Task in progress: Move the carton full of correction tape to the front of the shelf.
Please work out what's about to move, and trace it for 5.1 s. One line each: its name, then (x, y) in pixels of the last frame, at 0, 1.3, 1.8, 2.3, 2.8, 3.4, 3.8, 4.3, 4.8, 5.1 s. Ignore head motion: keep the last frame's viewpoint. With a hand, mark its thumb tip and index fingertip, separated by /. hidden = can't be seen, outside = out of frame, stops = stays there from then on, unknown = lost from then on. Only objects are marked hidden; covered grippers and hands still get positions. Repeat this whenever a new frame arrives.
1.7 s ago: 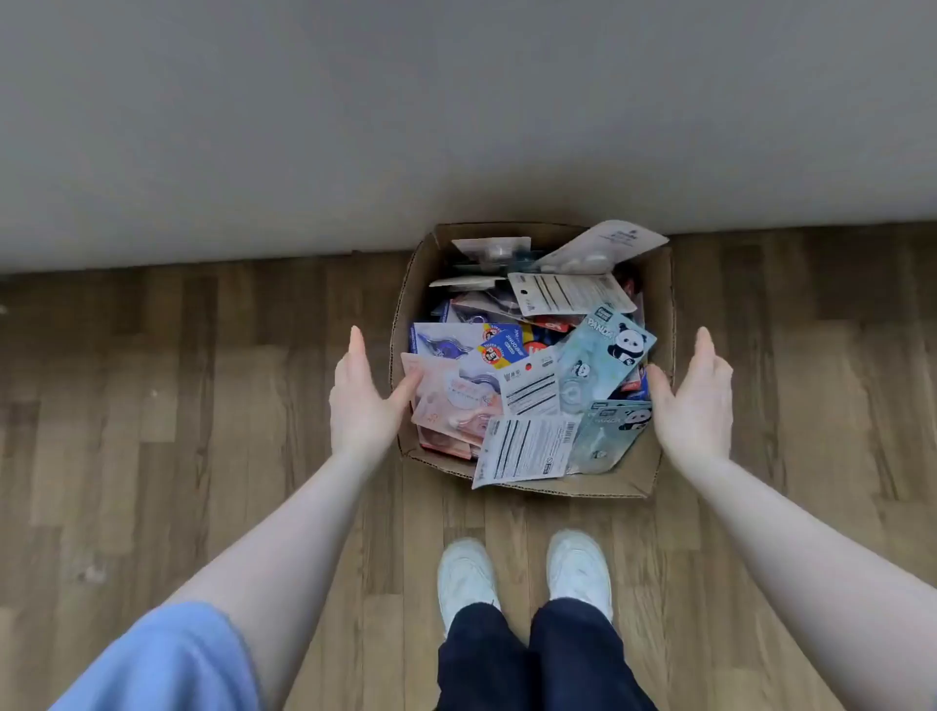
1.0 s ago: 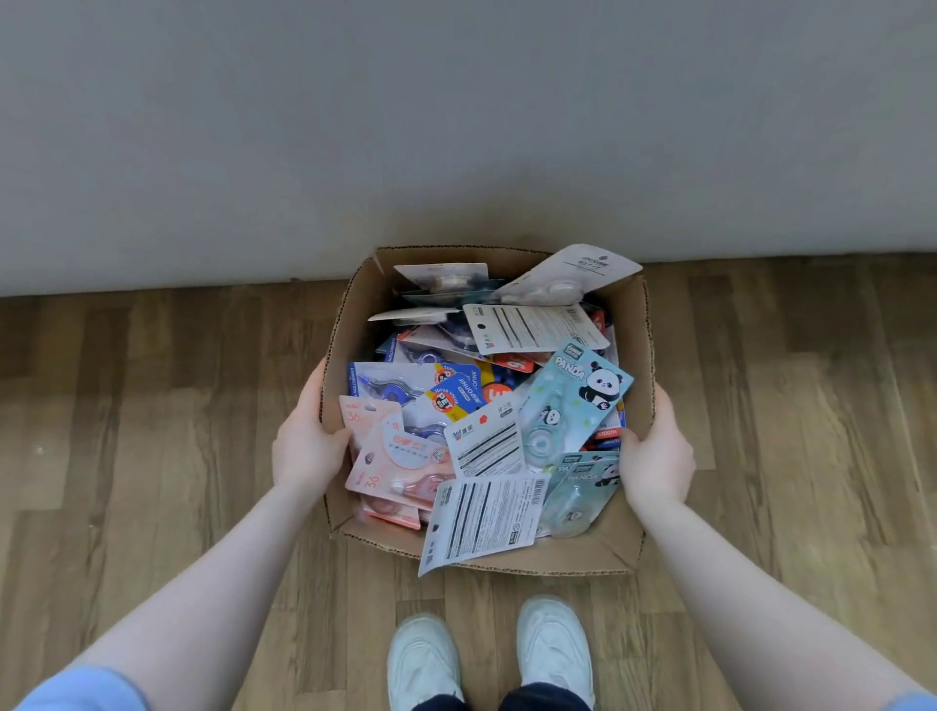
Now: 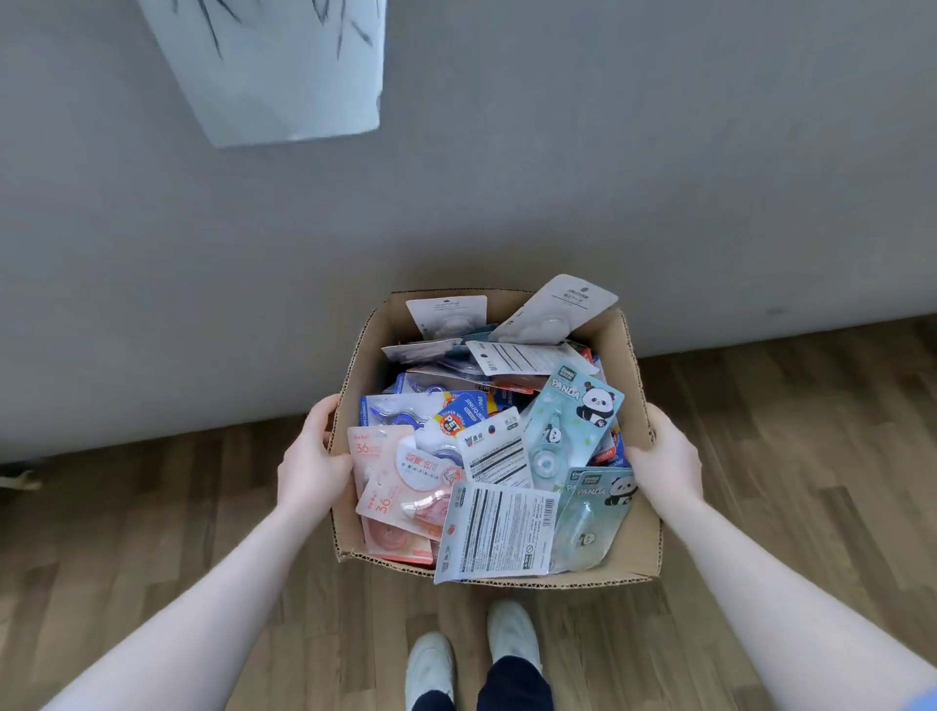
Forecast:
open cardboard carton: (495, 437) outside outside outside outside outside outside hidden hidden hidden
left hand: (349, 448)/(345, 395) (822, 410)/(907, 329) outside outside outside outside outside outside unknown
right hand: (639, 443)/(628, 405) outside outside outside outside unknown

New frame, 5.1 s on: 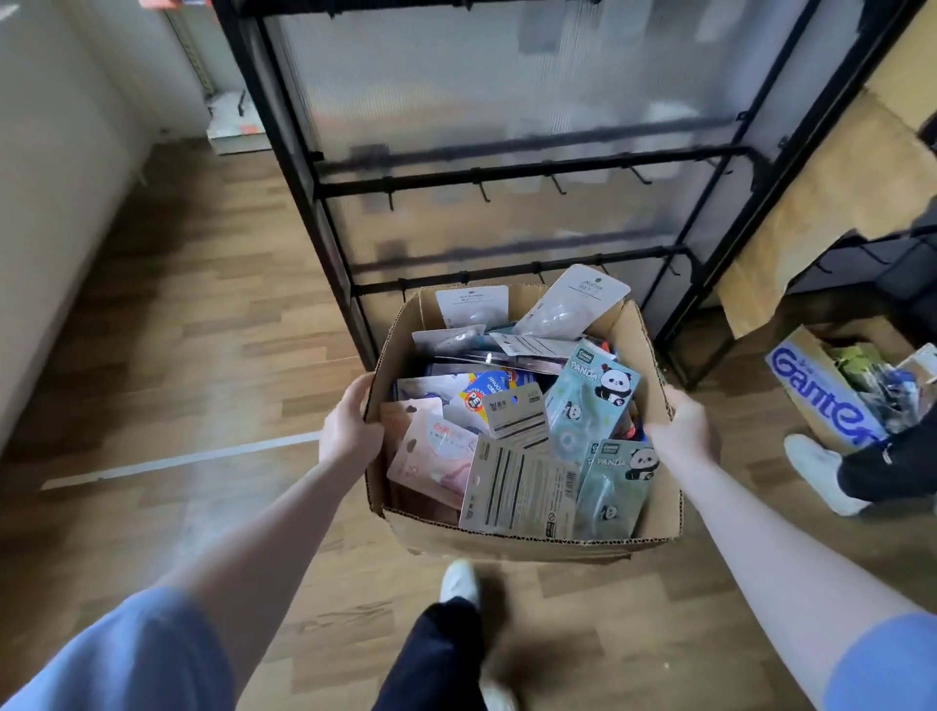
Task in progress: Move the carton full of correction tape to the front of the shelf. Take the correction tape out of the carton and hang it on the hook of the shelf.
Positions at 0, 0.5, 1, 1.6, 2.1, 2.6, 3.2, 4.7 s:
open cardboard carton: (523, 421) (585, 310) (594, 278) (561, 334) (534, 366) (527, 367) (530, 352) (530, 352)
green panda correction tape pack: (589, 396) (589, 396) (589, 396) (589, 396) (589, 396) (589, 396) (589, 396) (547, 378)
purple correction tape pack: (517, 416) (517, 416) (517, 416) (517, 416) (517, 416) (517, 416) (517, 416) (509, 383)
left hand: (369, 425)/(375, 372) (459, 339)/(463, 303) (482, 342)/(478, 312) (482, 396)/(471, 377) (470, 412)/(464, 398) (469, 413)/(463, 404) (488, 387)/(511, 368) (491, 377)/(484, 377)
right hand: (657, 425)/(662, 382) (677, 342)/(679, 316) (662, 310)/(657, 290) (616, 351)/(612, 335) (584, 379)/(584, 365) (574, 380)/(574, 368) (577, 365)/(575, 350) (556, 373)/(555, 358)

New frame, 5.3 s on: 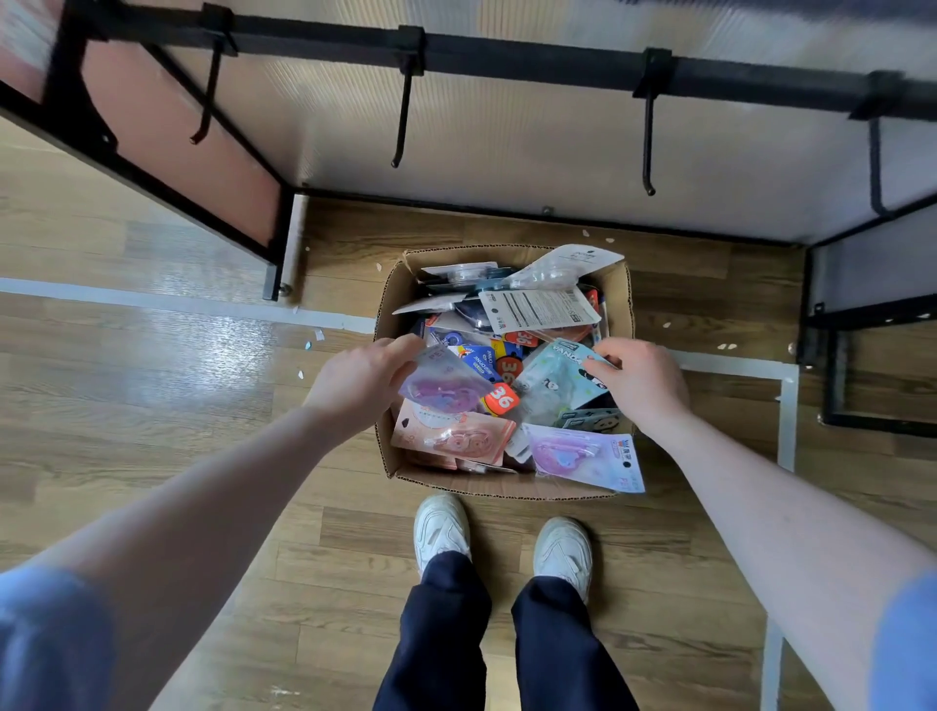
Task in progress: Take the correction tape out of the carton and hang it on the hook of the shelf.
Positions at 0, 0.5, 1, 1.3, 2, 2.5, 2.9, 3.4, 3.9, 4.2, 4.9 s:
green panda correction tape pack: (561, 380) (600, 324) (858, 25) hidden hidden hidden hidden hidden hidden hidden hidden
purple correction tape pack: (445, 381) (431, 333) (401, 149) hidden hidden hidden hidden hidden hidden hidden hidden
left hand: (413, 353)/(413, 343) (390, 311)/(390, 308) unknown
right hand: (588, 355)/(598, 373) (661, 295)/(663, 315) unknown

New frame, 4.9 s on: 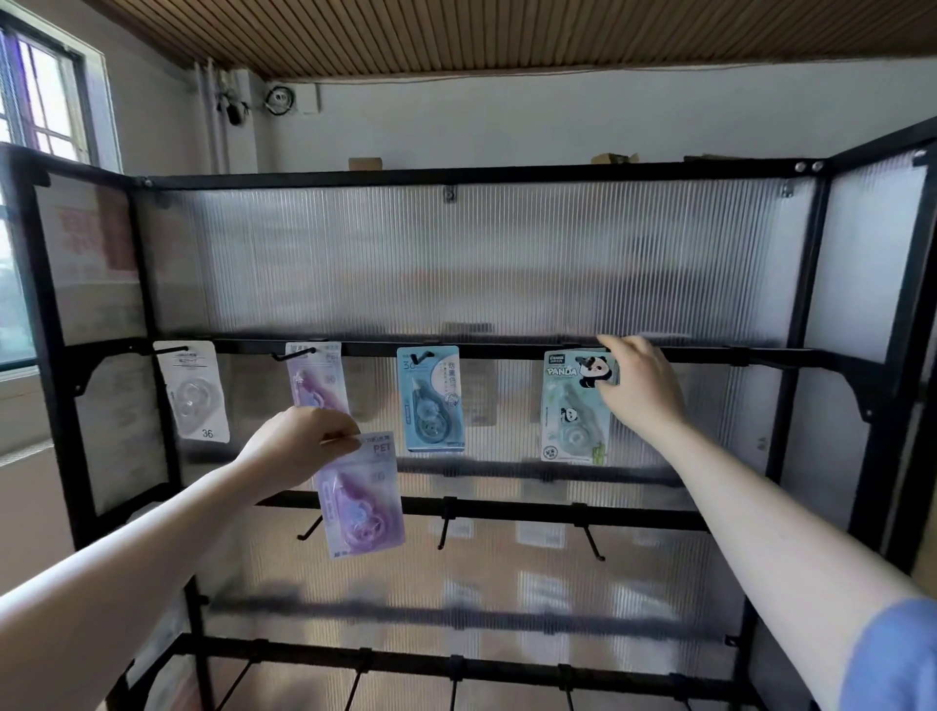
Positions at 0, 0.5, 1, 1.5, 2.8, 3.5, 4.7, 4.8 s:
purple correction tape pack: (359, 495) (354, 498) (310, 497) (289, 433) (331, 394) (327, 396) (314, 430) hidden
left hand: (361, 436)/(359, 434) (352, 434)/(351, 431) (299, 440)/(291, 441) (264, 378)/(266, 373) (293, 345)/(306, 345) (290, 355)/(300, 332) (279, 705)/(271, 645) outside/(276, 691)
right hand: (607, 376)/(603, 332) (589, 410)/(588, 360) (488, 432)/(484, 385) (409, 434)/(413, 396) (436, 451)/(441, 417) (462, 463)/(462, 428) (475, 694)/(481, 652) outside/(477, 691)

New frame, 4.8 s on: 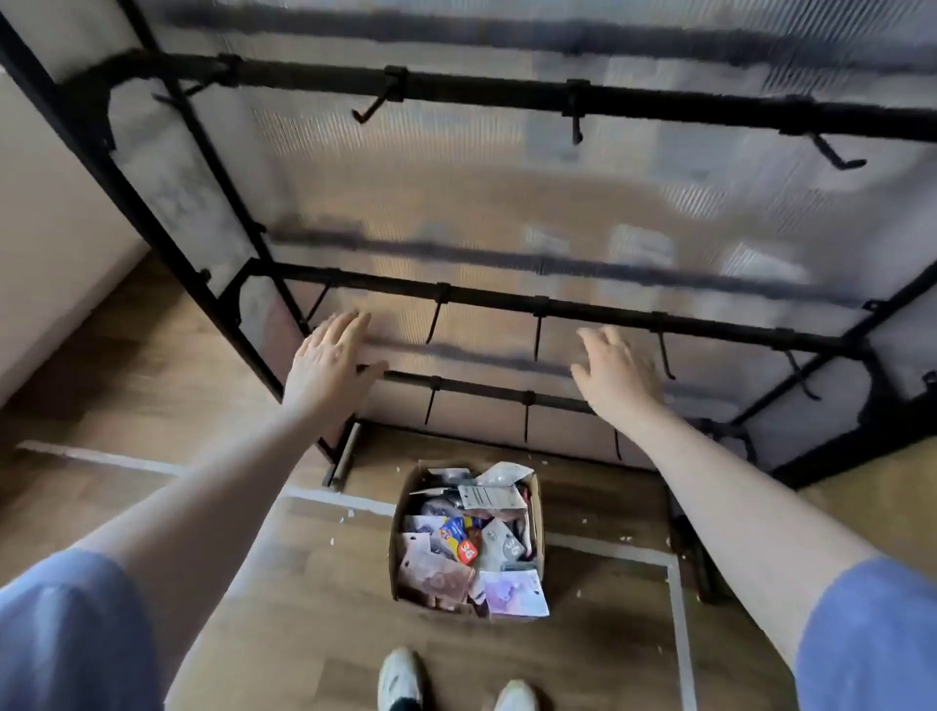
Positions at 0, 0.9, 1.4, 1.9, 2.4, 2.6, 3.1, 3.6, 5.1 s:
purple correction tape pack: (512, 592) (512, 592) (512, 592) (509, 588) (508, 583) (507, 584) (499, 548) (497, 481) (387, 55)
pink correction tape pack: (435, 575) (435, 575) (435, 575) (443, 573) (444, 575) (444, 574) (427, 540) (403, 473) (71, 56)
left hand: (381, 356)/(362, 306) (417, 526)/(410, 491) (427, 575)/(416, 540) (429, 578)/(412, 552) (419, 575)/(416, 562) (419, 572)/(416, 556) (422, 523)/(422, 523) (401, 456)/(400, 453) outside
right hand: (577, 359)/(582, 324) (537, 543)/(543, 522) (533, 591)/(541, 569) (535, 586)/(541, 587) (530, 575)/(535, 575) (526, 579)/(531, 580) (516, 539)/(519, 548) (514, 469)/(515, 474) outside

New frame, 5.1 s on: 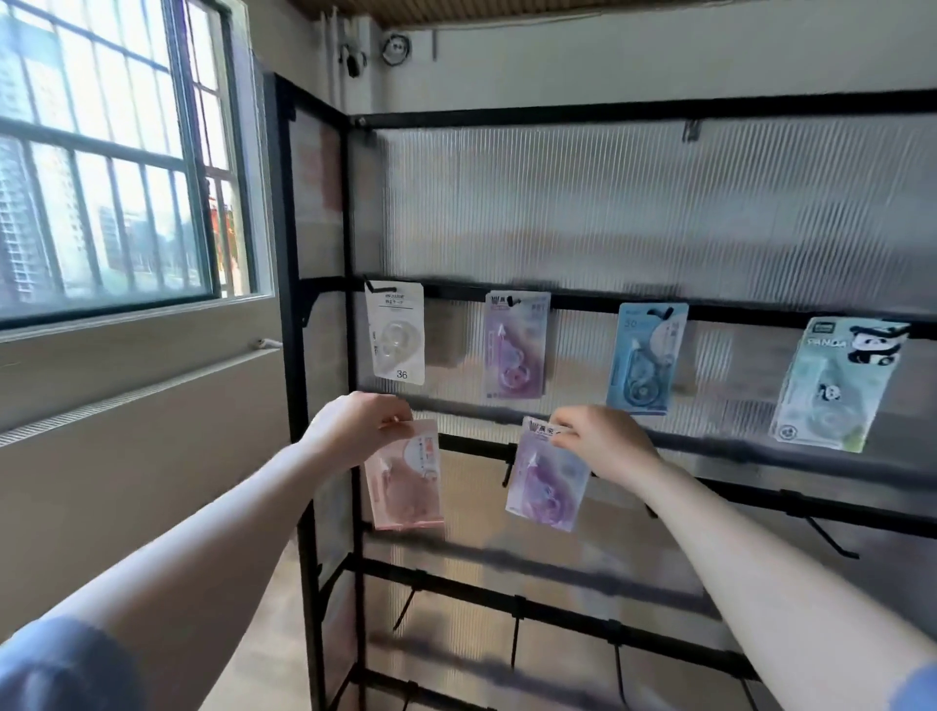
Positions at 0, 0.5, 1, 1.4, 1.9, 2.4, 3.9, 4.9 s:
purple correction tape pack: (549, 475) (522, 373) (512, 346) stops
pink correction tape pack: (404, 476) (392, 426) (386, 418) (387, 426) (383, 427) (403, 426) outside outside
left hand: (413, 424)/(409, 418) (399, 376)/(397, 374) (394, 370)/(393, 369) (393, 382)/(394, 379) (392, 384)/(392, 382) (414, 381)/(413, 378) outside/(930, 418) outside
right hand: (551, 432)/(565, 443) (525, 326)/(520, 320) (510, 291)/(504, 286) (511, 286)/(500, 291) (525, 290)/(511, 286) (572, 296)/(580, 275) outside outside

